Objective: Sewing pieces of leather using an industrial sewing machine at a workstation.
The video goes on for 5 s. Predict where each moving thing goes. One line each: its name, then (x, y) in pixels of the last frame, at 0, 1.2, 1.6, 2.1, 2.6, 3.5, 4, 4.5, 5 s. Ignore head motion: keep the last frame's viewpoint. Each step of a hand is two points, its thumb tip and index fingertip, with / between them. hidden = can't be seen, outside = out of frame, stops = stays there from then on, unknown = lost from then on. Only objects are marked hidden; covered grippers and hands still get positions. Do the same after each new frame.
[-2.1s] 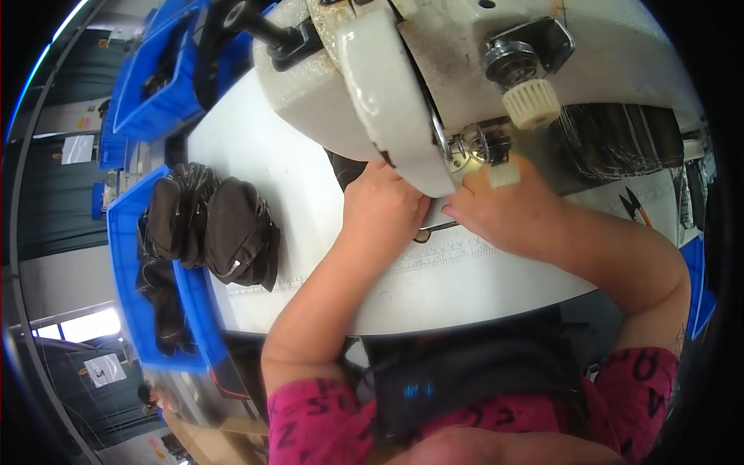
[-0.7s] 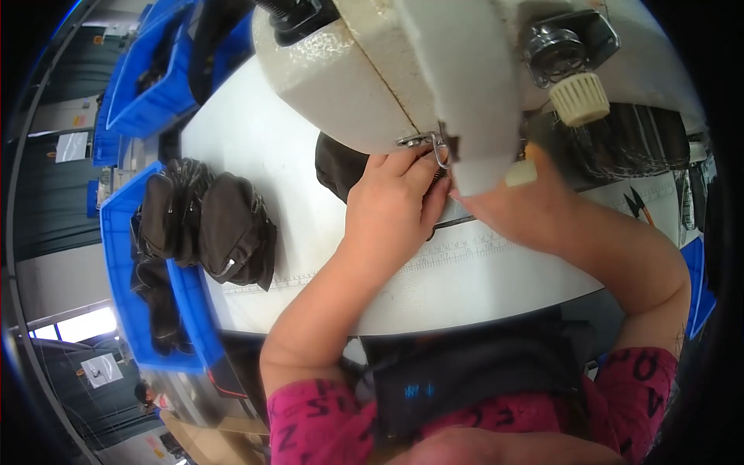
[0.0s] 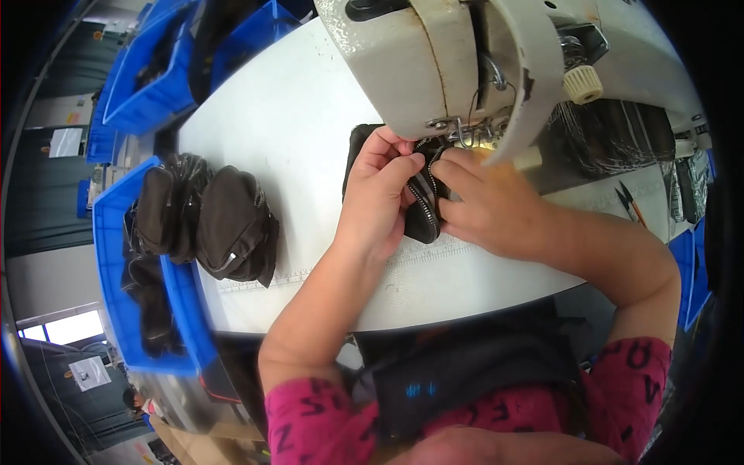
dark zippered pouch with plaid panel: (413, 192) (411, 196) (429, 202) (426, 203) (427, 205) (426, 184) (420, 207) (347, 172) (349, 172)
left hand: (419, 157)/(408, 142) (427, 218)/(433, 179) (420, 175)/(430, 161) (420, 170)/(420, 154) (421, 175)/(433, 156) (430, 175)/(426, 170) (431, 172)/(426, 158) (430, 179)/(437, 169) (430, 182)/(442, 168)
right hand: (448, 222)/(452, 205) (464, 223)/(464, 209) (458, 226)/(458, 212) (455, 228)/(456, 216) (457, 229)/(459, 220) (458, 228)/(457, 217) (459, 228)/(456, 214) (464, 234)/(454, 218) (463, 234)/(453, 218)

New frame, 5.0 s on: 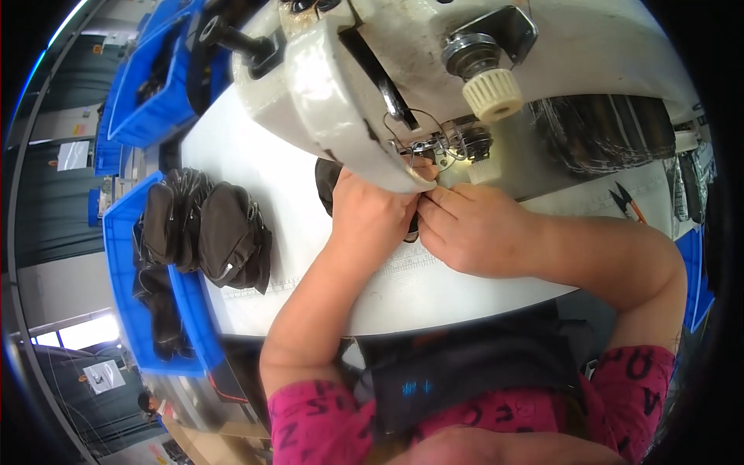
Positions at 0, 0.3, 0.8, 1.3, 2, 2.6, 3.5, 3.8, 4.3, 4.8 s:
dark zippered pouch with plaid panel: (331, 184) (332, 181) (336, 182) (342, 186) (351, 187) (341, 178) (370, 138) (376, 127) (392, 109) (404, 94)
left hand: (413, 189)/(423, 175) (414, 186)/(421, 172) (413, 194)/(421, 176) (418, 208)/(429, 187) (422, 219)/(437, 188) (422, 190)/(430, 164) (434, 162)/(443, 150) (440, 151)/(458, 147) (461, 134)/(478, 133) (474, 128)/(490, 119)
right hand: (448, 240)/(438, 224) (444, 234)/(441, 222) (453, 230)/(453, 220) (462, 250)/(448, 218) (471, 249)/(456, 222) (465, 225)/(447, 197) (466, 177)/(450, 153) (471, 163)/(456, 144) (487, 143)/(471, 130) (494, 130)/(480, 118)

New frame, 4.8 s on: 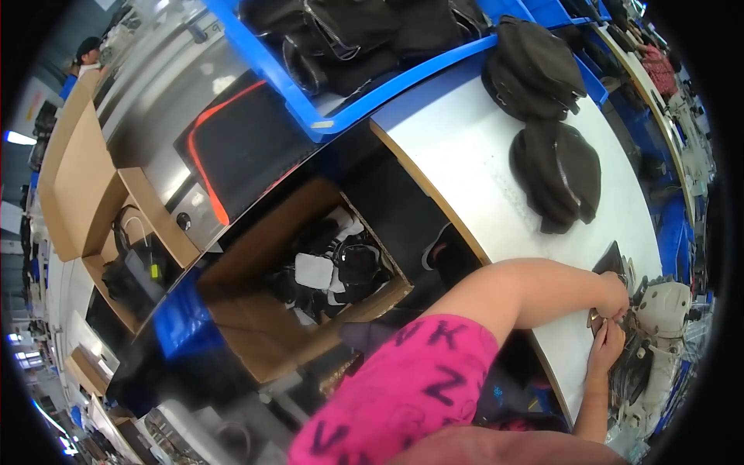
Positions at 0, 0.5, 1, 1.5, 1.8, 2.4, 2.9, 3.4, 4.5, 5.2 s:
dark zippered pouch with plaid panel: (613, 266) (609, 261) (612, 261) (597, 285) (597, 285) (594, 294) (598, 283) (603, 264) (601, 266) (596, 267)
left hand: (607, 316)/(610, 321) (606, 312)/(609, 316) (608, 306)/(607, 307) (591, 302)/(601, 299) (592, 297)/(607, 300) (594, 297)/(603, 296) (590, 307)/(598, 308) (590, 309)/(598, 311) (590, 309)/(600, 305) (587, 309)/(599, 301)
right hand: (605, 325)/(608, 314) (604, 324)/(607, 310) (591, 319)/(599, 305) (584, 324)/(592, 310) (581, 323)/(588, 310) (578, 326)/(587, 307) (578, 331)/(581, 329) (580, 332)/(583, 328) (586, 330)/(589, 332) (586, 327)/(588, 328)

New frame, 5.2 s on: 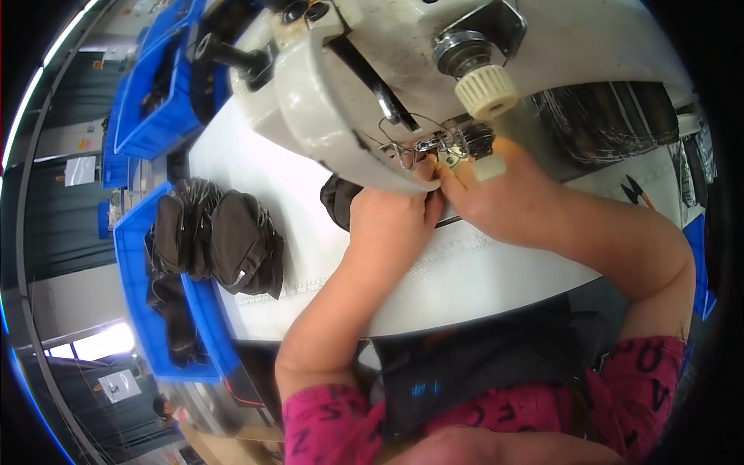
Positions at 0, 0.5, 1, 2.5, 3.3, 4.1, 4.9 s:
dark zippered pouch with plaid panel: (345, 200) (353, 196) (341, 195) (339, 199) (365, 179) (418, 210) (422, 205)
left hand: (430, 195)/(423, 170) (433, 192)/(428, 162) (415, 175)/(409, 161) (407, 186)/(418, 167) (431, 192)/(430, 171) (434, 191)/(430, 162) (430, 197)/(429, 177)
right hand: (465, 196)/(466, 194) (467, 191)/(472, 193) (478, 194)/(449, 169) (461, 199)/(464, 199) (470, 198)/(470, 198) (477, 191)/(477, 187) (479, 232)/(477, 222)

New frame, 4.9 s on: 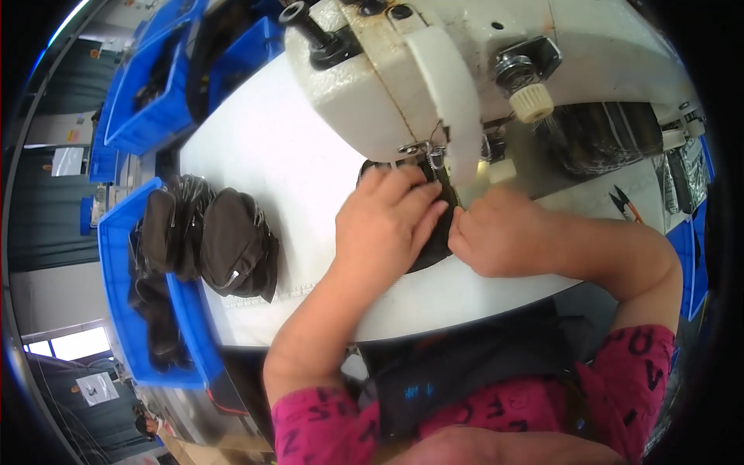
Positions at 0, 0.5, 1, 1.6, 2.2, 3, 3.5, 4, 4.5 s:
dark zippered pouch with plaid panel: (421, 212) (415, 205) (412, 195) (398, 161) (396, 167) (401, 173) (403, 176) (404, 178) (404, 183)
orange-handled thread snips: (625, 206) (625, 206) (625, 206) (625, 206) (625, 206) (625, 206) (617, 187) (462, 154) (445, 139)
left hand: (430, 204)/(430, 185) (427, 217)/(434, 186) (414, 184)/(421, 159) (419, 173)/(419, 154) (420, 198)/(418, 164) (434, 209)/(429, 178) (421, 220)/(427, 189) (423, 226)/(432, 193) (425, 230)/(434, 199)
right hand: (474, 239)/(472, 229) (465, 226)/(465, 221) (461, 205)/(451, 192) (459, 196)/(460, 193) (420, 368)/(396, 358) unknown

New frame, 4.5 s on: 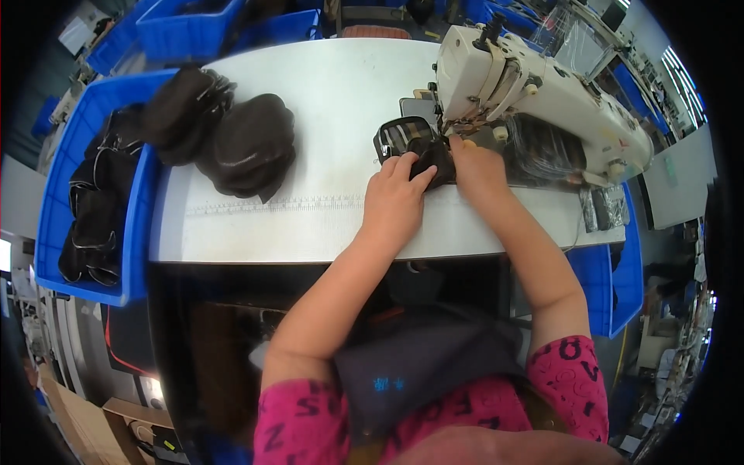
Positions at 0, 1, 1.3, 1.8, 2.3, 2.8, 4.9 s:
dark zippered pouch with plaid panel: (414, 151) (412, 150) (414, 153) (311, 231) hidden hidden hidden
orange-handled thread snips: (448, 136) (448, 138) (456, 142) (494, 166) (528, 190) (556, 214) (556, 214)
dark zippered pouch shell: (250, 142) (250, 142) (250, 142) (250, 142) (250, 142) (254, 142) (438, 305)
left hand: (415, 191)/(432, 168) (420, 191)/(433, 170) (416, 193)/(431, 172) (316, 280)/(330, 250) (264, 327)/(252, 310) (247, 130)/(234, 112) (425, 288)/(421, 299)
right hand: (460, 157)/(459, 149) (456, 153)/(460, 148) (466, 159)/(469, 150) (531, 201)/(535, 183) (529, 193)/(527, 178) (562, 144)/(561, 137) (452, 271)/(449, 281)

